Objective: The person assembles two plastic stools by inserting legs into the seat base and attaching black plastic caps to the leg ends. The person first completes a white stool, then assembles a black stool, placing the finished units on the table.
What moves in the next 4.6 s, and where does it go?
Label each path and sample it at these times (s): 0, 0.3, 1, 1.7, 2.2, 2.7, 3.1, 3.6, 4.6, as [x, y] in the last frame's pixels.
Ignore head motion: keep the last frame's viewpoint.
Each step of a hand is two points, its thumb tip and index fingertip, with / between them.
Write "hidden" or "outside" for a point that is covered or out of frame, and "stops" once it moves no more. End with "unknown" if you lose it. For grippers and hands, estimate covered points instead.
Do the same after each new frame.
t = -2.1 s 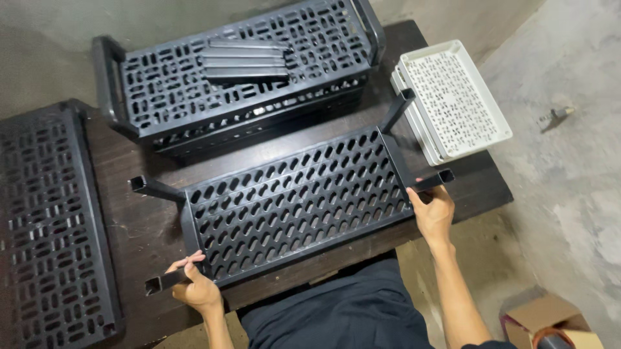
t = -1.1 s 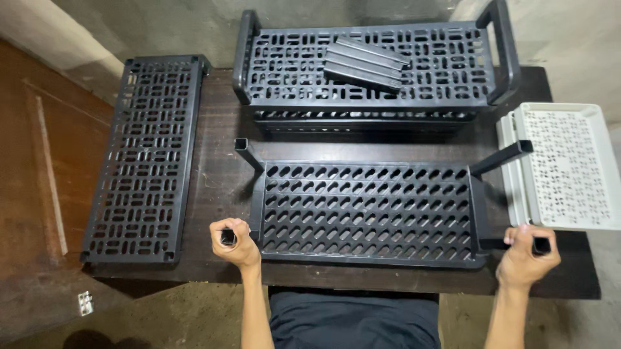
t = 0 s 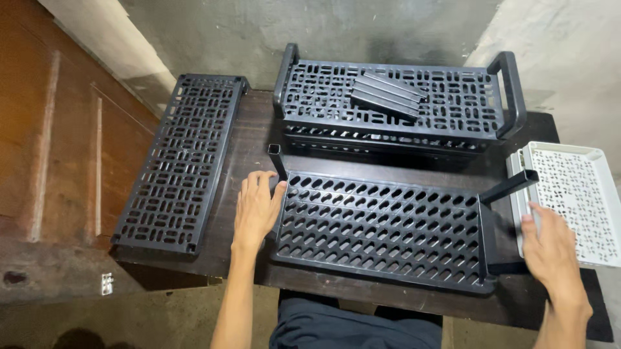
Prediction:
black perforated shelf with four legs: [381, 231] [379, 222] [382, 231] [377, 233] [379, 228] [380, 228] [377, 226] [372, 198] [370, 200]
left hand: [284, 182]/[272, 173] [291, 182]/[281, 173] [299, 181]/[276, 149] [227, 219]/[235, 202] [279, 244]/[269, 228] [282, 242]/[271, 231] [282, 238]/[271, 224] [281, 213]/[271, 208] [173, 248]/[155, 253]
right hand: [525, 217]/[530, 206] [522, 206]/[535, 190] [499, 206]/[527, 176] [569, 265]/[562, 251] [480, 273]/[494, 263] [476, 271]/[495, 269] [476, 268]/[492, 265] [466, 238]/[481, 236] [464, 236]/[480, 229]

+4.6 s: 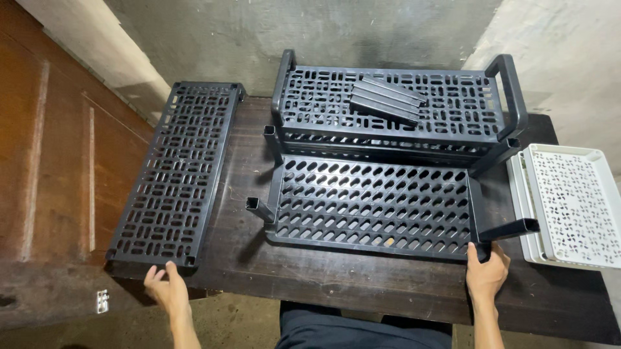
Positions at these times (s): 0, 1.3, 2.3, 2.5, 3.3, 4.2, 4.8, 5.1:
black perforated shelf with four legs: [373, 207] [378, 206] [433, 204] [436, 182] [426, 72] [423, 63] [422, 60] [419, 56]
left hand: [170, 260]/[151, 265] [260, 240]/[249, 229] [284, 206]/[276, 187] [286, 197]/[300, 184] [358, 97]/[357, 88] [358, 91]/[360, 79] stops
right hand: [471, 245]/[486, 237] [498, 252]/[517, 240] [449, 271]/[468, 234] [454, 238]/[479, 202] [456, 109]/[469, 89] [445, 97]/[453, 77] [438, 95]/[449, 75] [436, 92]/[446, 73]

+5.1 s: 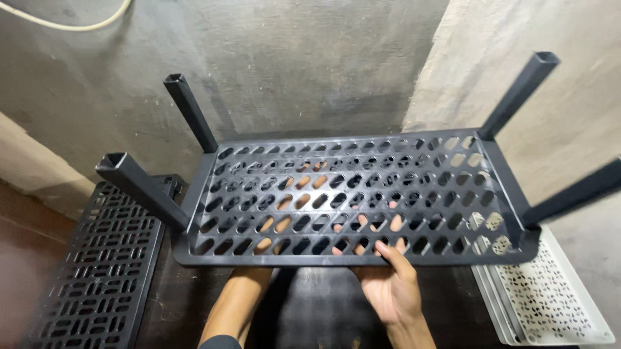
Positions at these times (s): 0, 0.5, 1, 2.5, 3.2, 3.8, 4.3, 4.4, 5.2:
black perforated shelf with four legs: [353, 198] [337, 200] [323, 201] [314, 201] [315, 193] stops
left hand: [300, 201]/[302, 186] [300, 210]/[303, 195] [311, 233]/[317, 220] outside outside outside outside outside outside
right hand: [380, 245]/[390, 208] [351, 246]/[362, 210] [340, 249]/[345, 216] [348, 246]/[335, 236] outside outside outside outside outside

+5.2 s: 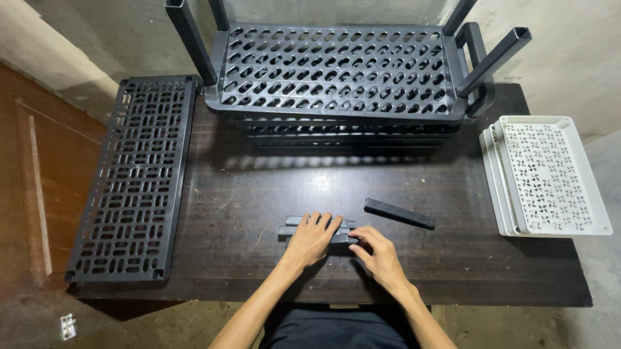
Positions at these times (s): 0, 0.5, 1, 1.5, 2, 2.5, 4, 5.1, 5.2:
flat black slotted shelf panel: [136, 175] [136, 175] [136, 175] [136, 175] [136, 175] [136, 175] [132, 185] [285, 306] [314, 304]
black square leg tube: [328, 238] [391, 243] [403, 235] [401, 230] [402, 215] [404, 212] [387, 200] stops
black square leg tube: [321, 222] [319, 222] [322, 221] [323, 220] [326, 196] [329, 194] [330, 184] stops
black square leg tube: [311, 233] [312, 234] [312, 234] [312, 232] [315, 204] [317, 203] [319, 192] stops
left hand: [320, 242]/[338, 214] [320, 237]/[337, 215] [325, 239]/[338, 213] [326, 238]/[338, 210] [326, 210]/[344, 189] [321, 220]/[346, 189] [111, 274]/[101, 265] [171, 347]/[169, 328] [185, 336]/[183, 315]
right hand: [350, 249]/[349, 232] [427, 252]/[427, 239] [433, 253]/[436, 242] [427, 247]/[432, 235] [428, 235]/[434, 225] [429, 233]/[438, 221] [332, 264]/[326, 261] [424, 269]/[414, 250] [456, 295]/[445, 274]

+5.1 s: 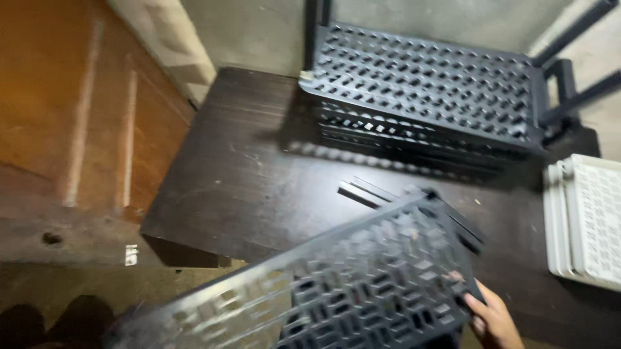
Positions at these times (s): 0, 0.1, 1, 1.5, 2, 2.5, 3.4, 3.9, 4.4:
flat black slotted shelf panel: [310, 296] [340, 302] [398, 268] [405, 244] [400, 251] [407, 252] [403, 256] stops
black square leg tube: [464, 224] [464, 224] [464, 224] [464, 224] [464, 224] [464, 224] [454, 191] [464, 186] [467, 180]
black square leg tube: [460, 237] [460, 237] [460, 237] [460, 237] [460, 237] [460, 237] [444, 198] [457, 191] [464, 187]
black square leg tube: [378, 190] [378, 190] [378, 190] [378, 190] [378, 190] [378, 190] [385, 193] [390, 185] [384, 174]
black square leg tube: [367, 197] [367, 197] [367, 197] [367, 197] [367, 197] [367, 197] [372, 193] [378, 188] [379, 182]
left hand: [201, 304]/[201, 286] [216, 297]/[216, 278] [294, 235]/[294, 220] [305, 212]/[308, 201] [300, 218]/[303, 206] [317, 198]/[316, 179] [355, 191]/[372, 168] [362, 184]/[381, 168] [358, 182]/[372, 159]
right hand: [464, 293]/[455, 273] [490, 329]/[481, 306] [519, 326]/[513, 316] [527, 297]/[526, 291] [518, 301]/[518, 293] [541, 299]/[553, 293] [434, 209]/[434, 187] [441, 209]/[450, 180] [450, 204]/[453, 179]

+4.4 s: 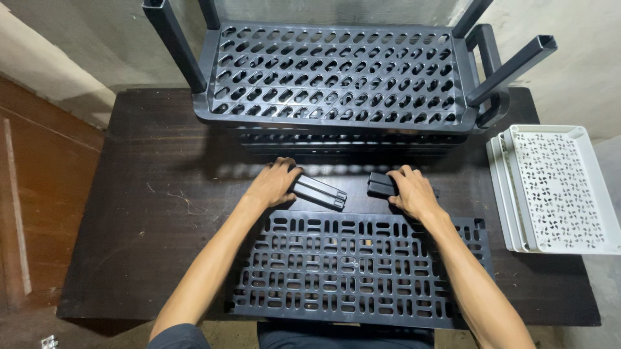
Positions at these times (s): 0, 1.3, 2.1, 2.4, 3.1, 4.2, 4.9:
flat black slotted shelf panel: [358, 268] [358, 268] [357, 267] [359, 251] [361, 227] [359, 232] [359, 232]
black square leg tube: [396, 182] [383, 281] stops
black square leg tube: [393, 192] [386, 296] stops
black square leg tube: [316, 185] [307, 242] [302, 208] stops
black square leg tube: [312, 195] [306, 262] [295, 268] [295, 268] [295, 268] [296, 241] [188, 301]
left hand: [293, 198]/[302, 169] [291, 265]/[292, 234] [228, 255]/[220, 243] [231, 239]/[227, 228] [237, 223]/[234, 212] [285, 240]/[279, 226] [216, 285]/[199, 261]
right hand: [391, 200]/[389, 172] [449, 276]/[458, 251] [472, 272]/[485, 263] [475, 252]/[485, 244] [473, 226]/[482, 219] [405, 300]/[401, 292] [245, 283]/[241, 263]

